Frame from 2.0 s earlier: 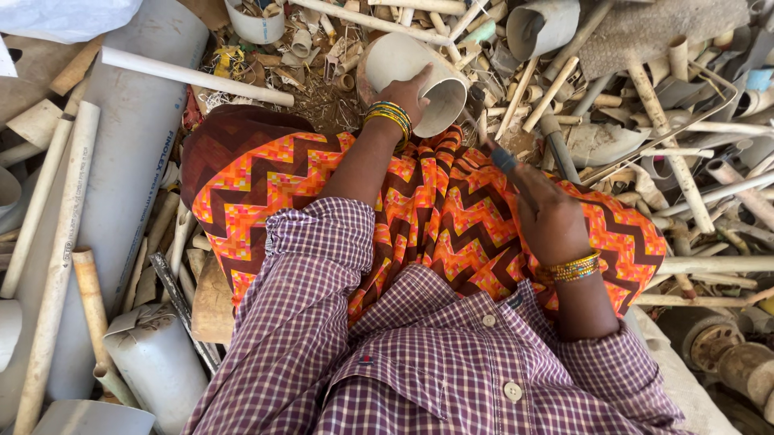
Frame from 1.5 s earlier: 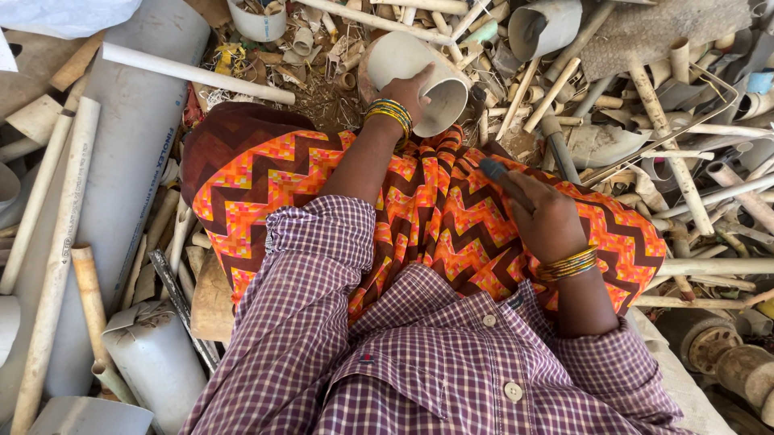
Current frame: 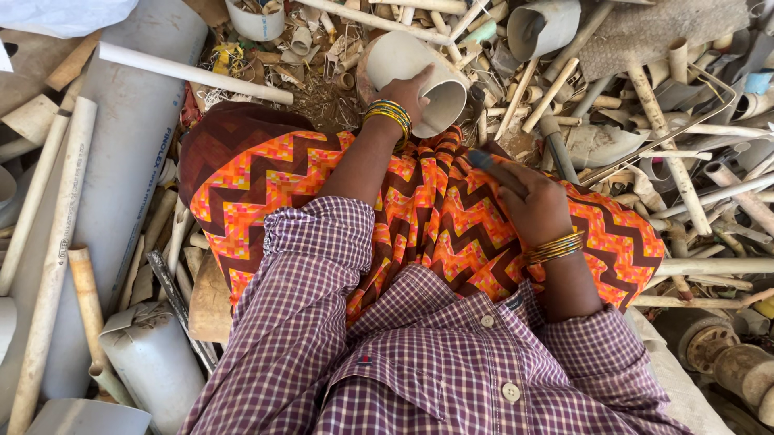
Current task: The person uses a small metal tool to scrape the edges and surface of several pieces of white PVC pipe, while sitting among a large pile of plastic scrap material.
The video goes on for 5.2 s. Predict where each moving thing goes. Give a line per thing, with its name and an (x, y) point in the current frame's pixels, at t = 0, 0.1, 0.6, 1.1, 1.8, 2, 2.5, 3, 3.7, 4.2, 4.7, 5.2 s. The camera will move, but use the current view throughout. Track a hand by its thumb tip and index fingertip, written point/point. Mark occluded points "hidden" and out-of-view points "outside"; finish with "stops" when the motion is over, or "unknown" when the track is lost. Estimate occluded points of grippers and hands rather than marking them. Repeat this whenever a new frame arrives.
red-bladed knife with blue-banded handle: (479, 158) (492, 148) (492, 160) (498, 153) (476, 151) (471, 155) (462, 159) (500, 140) (500, 136) (507, 142) (510, 149) (502, 151)
left hand: (426, 102)/(432, 62) (424, 100)/(427, 61) (424, 94)/(425, 57) (422, 92)/(422, 57) (405, 68)/(393, 46) (405, 80)/(391, 49) (410, 79)/(413, 59) (420, 98)/(437, 57) (437, 105)/(434, 57) (417, 99)/(429, 49) (416, 102)/(441, 60) (417, 103)/(442, 60)
right hand: (499, 192)/(506, 163) (513, 183)/(519, 156) (523, 187)/(532, 161) (524, 182)/(537, 164) (496, 183)/(505, 160) (488, 187)/(499, 162) (477, 190)/(488, 161) (518, 173)/(532, 152) (516, 170)/(530, 148) (523, 176)/(538, 157) (534, 176)/(546, 156) (519, 175)/(537, 157)

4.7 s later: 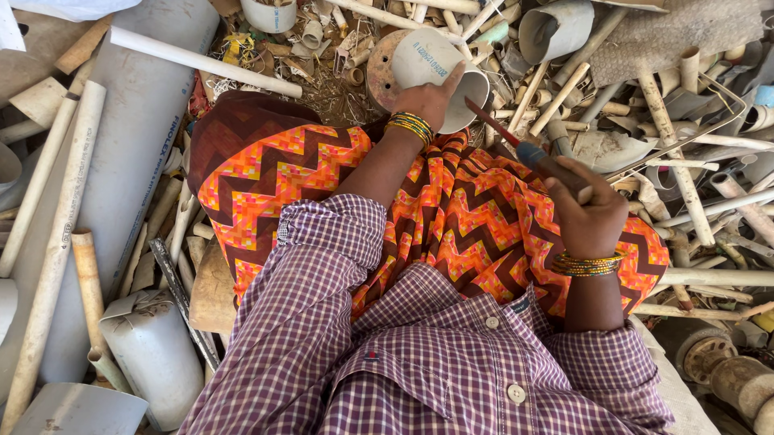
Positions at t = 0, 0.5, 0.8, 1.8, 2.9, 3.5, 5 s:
red-bladed knife with blue-banded handle: (527, 152) (519, 154) (516, 156) (490, 146) (473, 136) (476, 150) (481, 139)
left hand: (432, 100)/(459, 59) (433, 101)/(461, 60) (432, 100)/(460, 61) (430, 97)/(460, 59) (428, 100)/(459, 62) (426, 99)/(458, 62) (411, 95)/(445, 70)
right hand: (551, 180)/(563, 160) (535, 179)/(554, 161) (535, 181)/(556, 162) (504, 172)/(523, 158) (489, 163)/(498, 145) (492, 181)/(504, 163) (482, 163)/(485, 139)

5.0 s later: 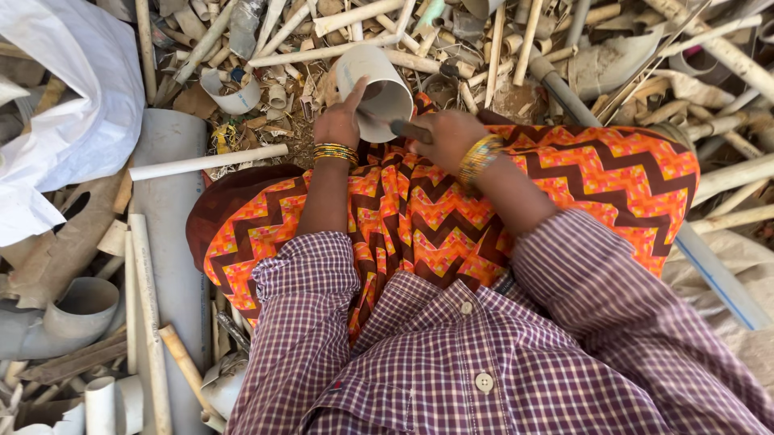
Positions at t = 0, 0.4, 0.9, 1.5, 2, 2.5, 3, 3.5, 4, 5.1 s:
wide white PVC pipe piece: (373, 93) (376, 96) (376, 95) (374, 93) (370, 86) (372, 83) (356, 94) (356, 95) (350, 99) (353, 92)
red-bladed knife with blue-banded handle: (400, 128) (403, 144) (407, 134) (416, 121) (402, 132) (402, 128) (419, 113) (435, 128) (426, 132) (418, 81)
left hand: (348, 110)/(364, 75) (350, 109)/(362, 76) (352, 109)/(360, 76) (360, 106)/(362, 76) (366, 106)/(344, 79) (361, 107)/(344, 76) (358, 110)/(363, 73) (358, 101)/(365, 70) (338, 101)/(339, 68) (336, 100)/(328, 99)
right hand: (410, 149)/(405, 126) (419, 167)/(417, 150) (418, 155)/(427, 146) (422, 147)/(432, 142) (426, 153)/(428, 137) (425, 141)/(431, 127) (442, 137)/(447, 115) (461, 151)/(471, 132) (457, 148)/(474, 134) (414, 123)/(421, 122)

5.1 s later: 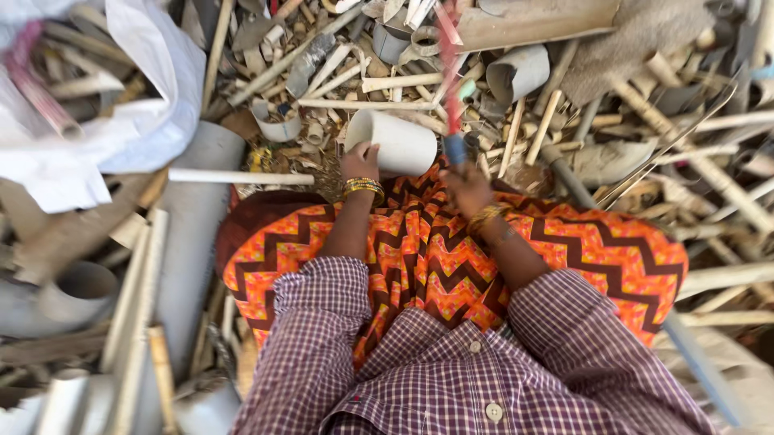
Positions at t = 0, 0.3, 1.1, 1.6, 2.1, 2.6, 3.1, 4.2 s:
wide white PVC pipe piece: (393, 141) (389, 140) (391, 142) (387, 142) (400, 154) (380, 142) (386, 152) (416, 161)
red-bladed knife with blue-banded handle: (455, 143) (439, 173) (435, 175) (439, 176) (427, 179) (430, 181) (445, 175) (455, 194)
left hand: (377, 145)/(369, 144) (370, 146)/(365, 147) (363, 149)/(366, 159) (362, 150)/(364, 154) (392, 153)/(386, 146) (379, 154)/(368, 155) (375, 151)/(373, 145) (431, 161)/(423, 153)
right hand: (445, 177)/(451, 178) (437, 191)/(452, 188) (435, 200)/(446, 195) (446, 211)/(438, 199) (439, 200)/(446, 196) (434, 197)/(442, 190) (445, 193)/(455, 192) (415, 181)/(422, 172)

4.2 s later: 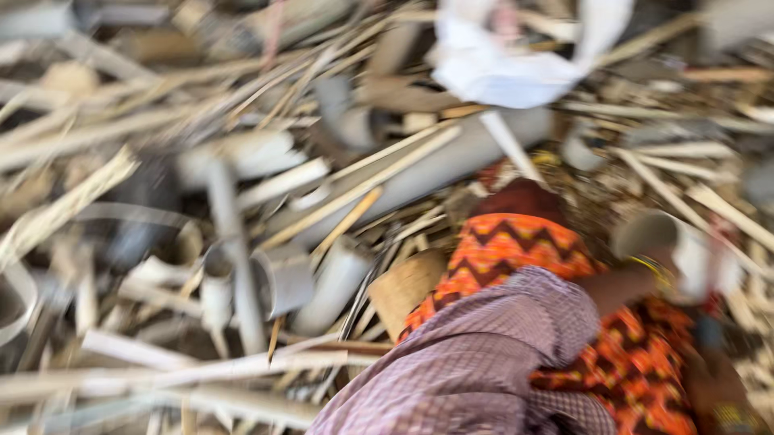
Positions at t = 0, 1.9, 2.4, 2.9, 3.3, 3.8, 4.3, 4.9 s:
wide white PVC pipe piece: (671, 254) hidden hidden (50, 179) (211, 390) hidden hidden hidden
red-bladed knife with blue-banded handle: (710, 324) hidden hidden hidden (724, 298) (733, 309) outside outside

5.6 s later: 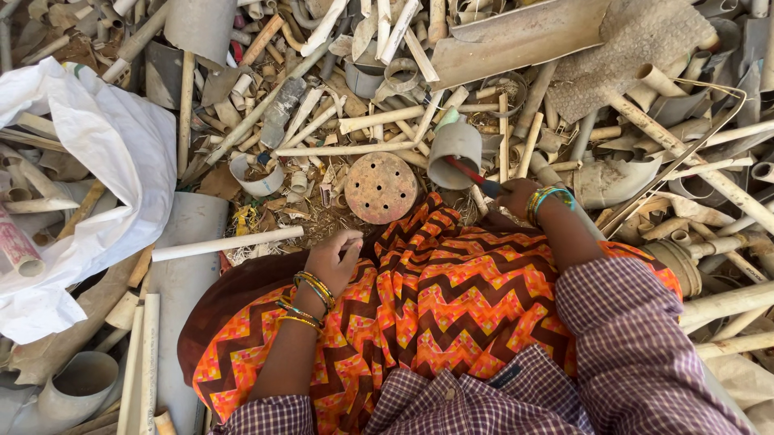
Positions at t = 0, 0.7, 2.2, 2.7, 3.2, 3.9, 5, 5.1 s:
red-bladed knife with blue-banded handle: (489, 187) (473, 199) (436, 260) (438, 254) (446, 261) (423, 253) (393, 276) (379, 259)
short grey broken PVC pipe piece: (455, 155) (406, 150) (393, 185) (391, 194) stops
left hand: (358, 244)/(358, 234) (355, 258)/(344, 236) (371, 235)/(360, 204) (373, 243)/(364, 202) (371, 233)/(362, 200) (368, 233)/(356, 199) (371, 238)/(369, 196) (374, 242)/(379, 196)
right hand: (494, 200)/(501, 196) (495, 211)/(481, 207) (449, 282)/(443, 257) (453, 274)/(456, 255) (468, 282)/(458, 256) (446, 276)/(445, 256) (401, 285)/(398, 268) (396, 273)/(394, 257)

